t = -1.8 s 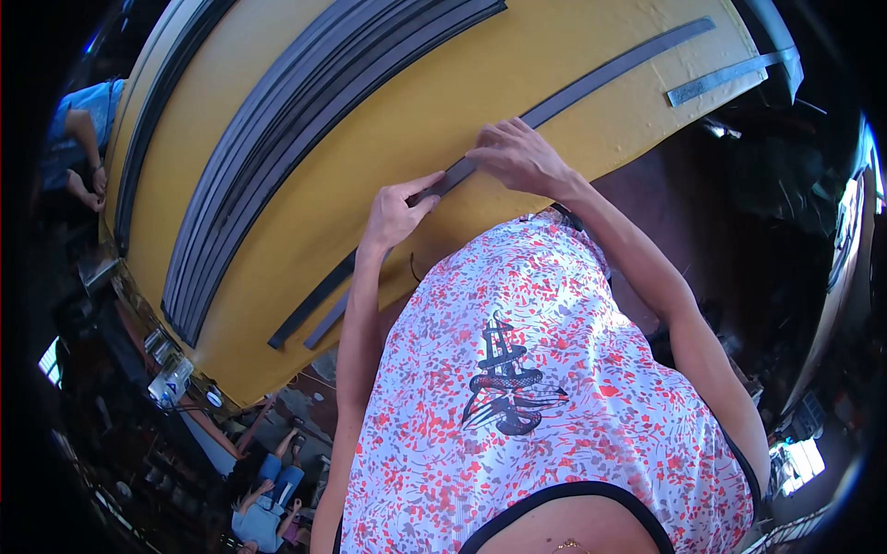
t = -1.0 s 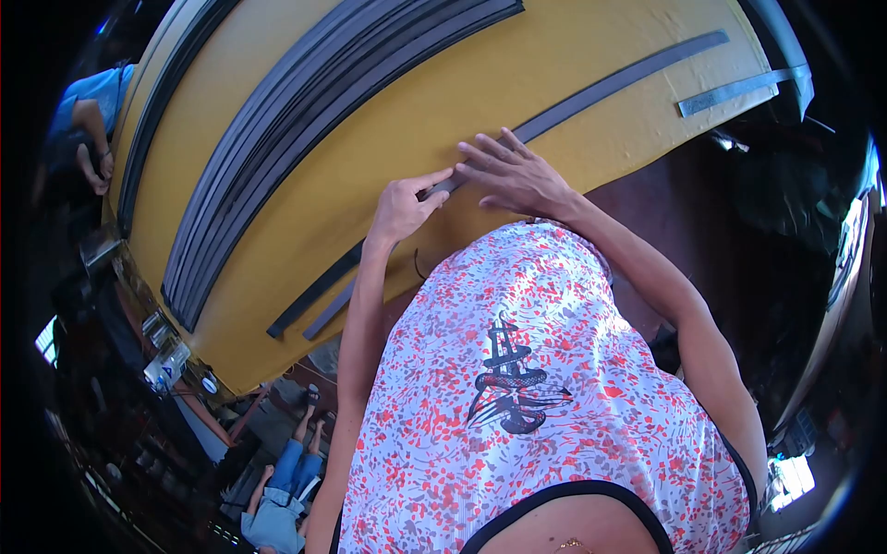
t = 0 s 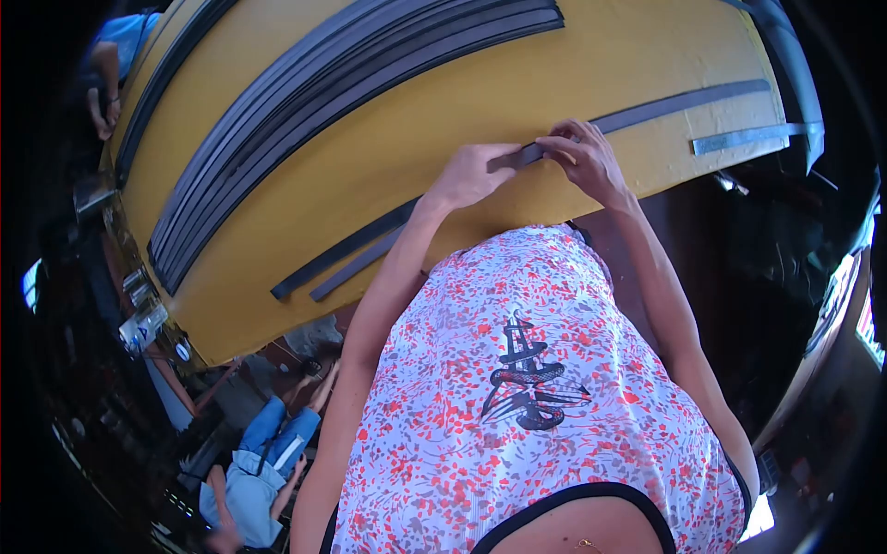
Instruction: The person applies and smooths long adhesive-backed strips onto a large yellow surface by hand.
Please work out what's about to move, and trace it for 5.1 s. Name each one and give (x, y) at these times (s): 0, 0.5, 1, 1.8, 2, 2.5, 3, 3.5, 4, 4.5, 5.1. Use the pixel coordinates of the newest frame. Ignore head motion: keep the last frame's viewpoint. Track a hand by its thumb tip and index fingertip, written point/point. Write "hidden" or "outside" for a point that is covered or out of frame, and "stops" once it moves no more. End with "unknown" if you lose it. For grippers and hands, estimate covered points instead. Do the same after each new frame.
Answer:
long grey-purple strip: (527, 155) (510, 162) (509, 160) (503, 161) (501, 161) (495, 165) (488, 168) (523, 152) (553, 143) (547, 145) (545, 143)
long black backing strip: (520, 157) (499, 164) (499, 162) (493, 163) (491, 163) (487, 165) (481, 168) (516, 152) (545, 145) stops
left hand: (510, 173)/(518, 149) (458, 203)/(466, 174) (456, 199)/(464, 172) (455, 195)/(465, 169) (457, 194)/(465, 168) (453, 193)/(466, 168) (456, 192)/(468, 167) (479, 183)/(486, 161) (455, 206)/(460, 178) (436, 209)/(441, 181) unknown
right hand: (550, 156)/(542, 140) (549, 159)/(538, 142) (545, 158)/(536, 144) (534, 161)/(526, 148) (533, 161)/(522, 146) (517, 167)/(509, 158) (508, 193)/(493, 160) (576, 151)/(571, 127) (542, 159)/(536, 143) (535, 162)/(523, 148) (529, 161)/(523, 151)

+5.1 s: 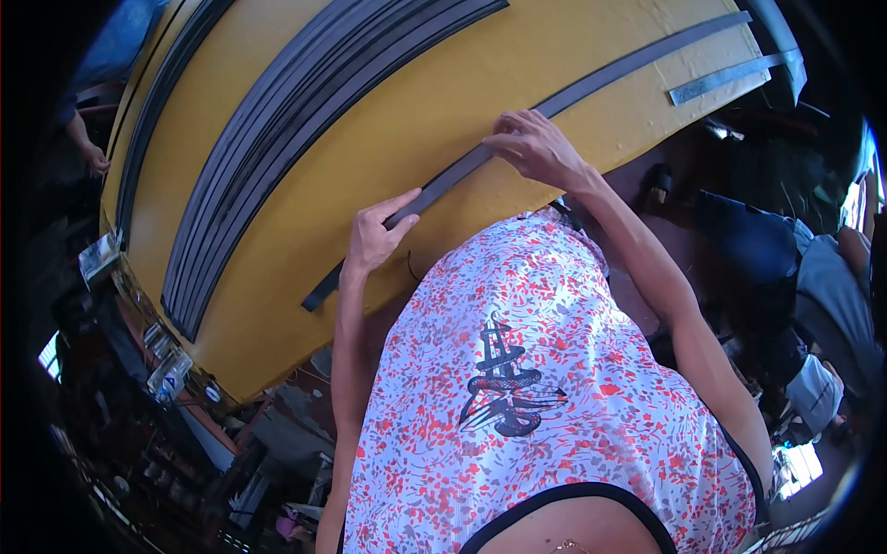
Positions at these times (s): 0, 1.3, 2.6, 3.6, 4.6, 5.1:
long grey-purple strip: (510, 132) (509, 130) (503, 134) (495, 134) (533, 113) (530, 118)
long black backing strip: (503, 134) (502, 133) (498, 135) (490, 136) (529, 113) (525, 120)
right hand: (498, 153)/(489, 144) (484, 161)/(473, 151) (461, 178)/(453, 171) (453, 191)/(432, 187) (496, 153)/(487, 143) (487, 163)/(476, 156)

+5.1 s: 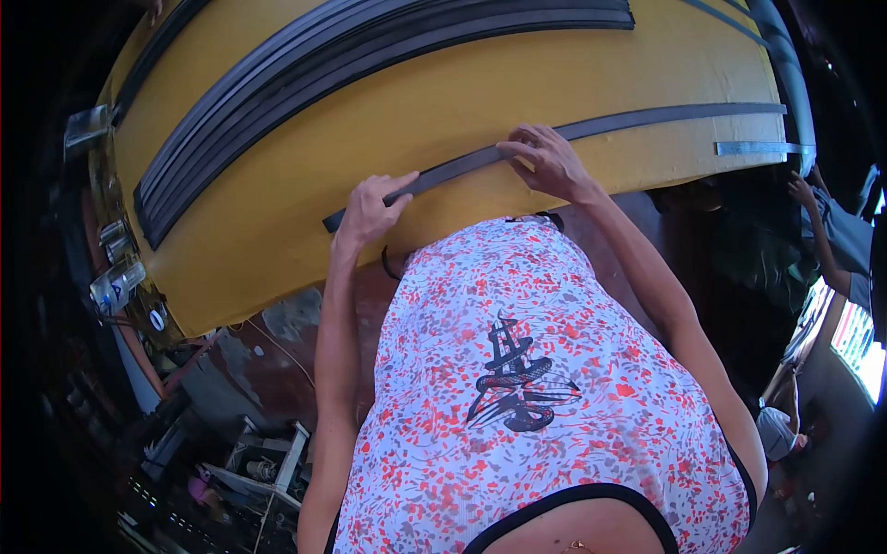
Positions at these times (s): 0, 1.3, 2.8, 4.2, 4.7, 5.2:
long grey-purple strip: (568, 132) (549, 132) (554, 128) (548, 128) stops
long black backing strip: (563, 132) (543, 133) (548, 129) (542, 129) stops
left hand: (407, 198)/(414, 174) (407, 191)/(412, 168) (400, 192)/(402, 173) (398, 192)/(400, 173) (390, 193)/(393, 182) unknown
right hand: (512, 160)/(505, 149) (479, 163)/(473, 154) (475, 162)/(467, 152) (443, 170)/(439, 164) stops

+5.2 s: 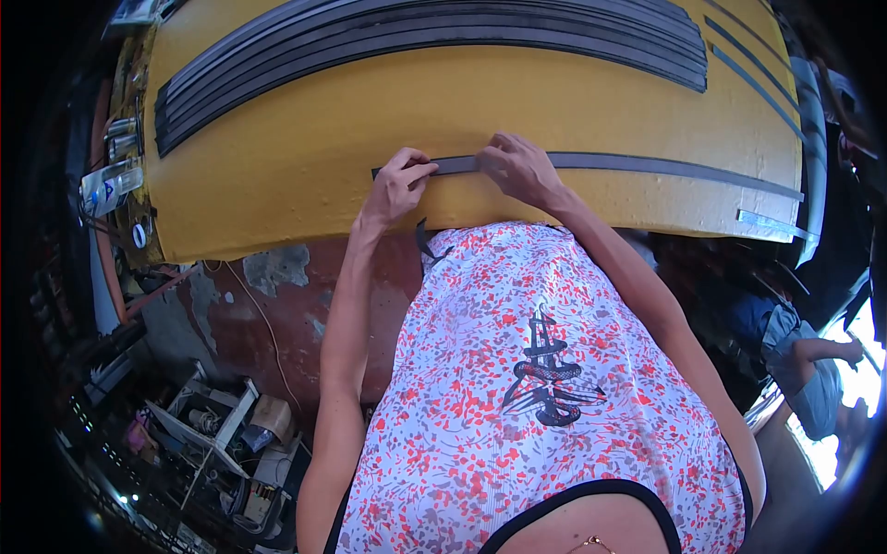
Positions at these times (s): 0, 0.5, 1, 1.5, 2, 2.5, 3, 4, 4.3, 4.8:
long grey-purple strip: (590, 161) (591, 160) (596, 158) (606, 161) (627, 158) (622, 154) (502, 153) (523, 155) (516, 147) (489, 142)
long black backing strip: (585, 161) (586, 160) (590, 158) (601, 161) (621, 158) (616, 153) (496, 153) (517, 155) (510, 148) (484, 142)
right hand: (485, 169)/(484, 162) (479, 170)/(475, 161) (475, 169)/(472, 164) (501, 169)/(497, 161) (532, 168)/(527, 157) (535, 176)/(520, 153) (541, 180)/(535, 148) (546, 181)/(542, 150) (526, 175)/(520, 140) (563, 169)/(566, 134)

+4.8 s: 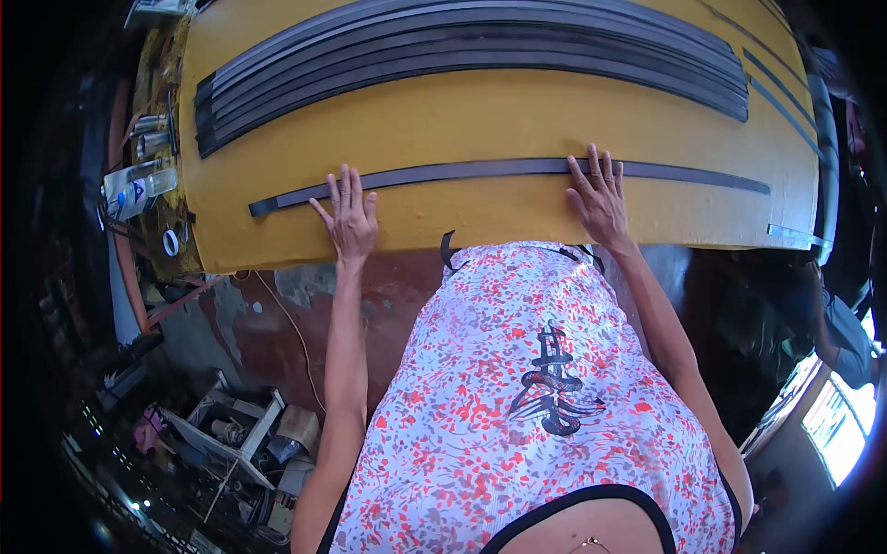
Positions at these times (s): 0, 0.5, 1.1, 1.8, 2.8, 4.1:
long grey-purple strip: (496, 168) (476, 166) (488, 163) (486, 159) (478, 165) (454, 161)
long black backing strip: (491, 168) (471, 166) (483, 163) (481, 160) (472, 165) (449, 162)
left hand: (372, 193)/(353, 167) (421, 192)/(411, 161) (511, 194)/(510, 159) (360, 201)/(347, 175) (413, 194)/(402, 164) unknown
right hand: (567, 192)/(570, 157) (544, 195)/(549, 157) (592, 189)/(605, 155) (598, 183)/(616, 151) (617, 179)/(633, 154) (461, 197)/(472, 153)

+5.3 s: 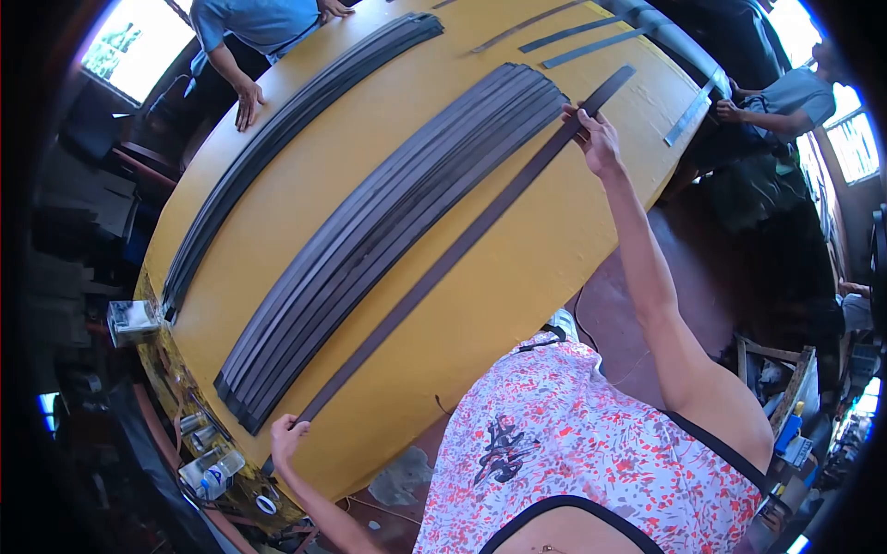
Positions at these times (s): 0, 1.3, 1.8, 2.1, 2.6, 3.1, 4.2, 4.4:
long grey-purple strip: (455, 253) (388, 291) (385, 281) (395, 255) stops
long black backing strip: (450, 258) (385, 295) (382, 286) (392, 259) stops
long glossy dark blue-grey strip: (631, 35) (631, 35) (631, 35) (631, 35) (631, 35) (631, 35) (649, 32) (670, 64)
left hand: (306, 424)/(302, 425) (272, 393)/(257, 390) (304, 387)/(280, 394) (305, 387)/(281, 393) (308, 404)/(295, 406) (346, 383)/(336, 380) (586, 85)/(580, 87) (598, 122)/(592, 124)
right hand: (581, 108)/(576, 103) (490, 173)/(519, 139) (474, 188)/(493, 146) (471, 193)/(492, 150) (530, 211)/(542, 180) (551, 223)/(551, 194) (633, 147)/(636, 131) (631, 149)/(634, 135)

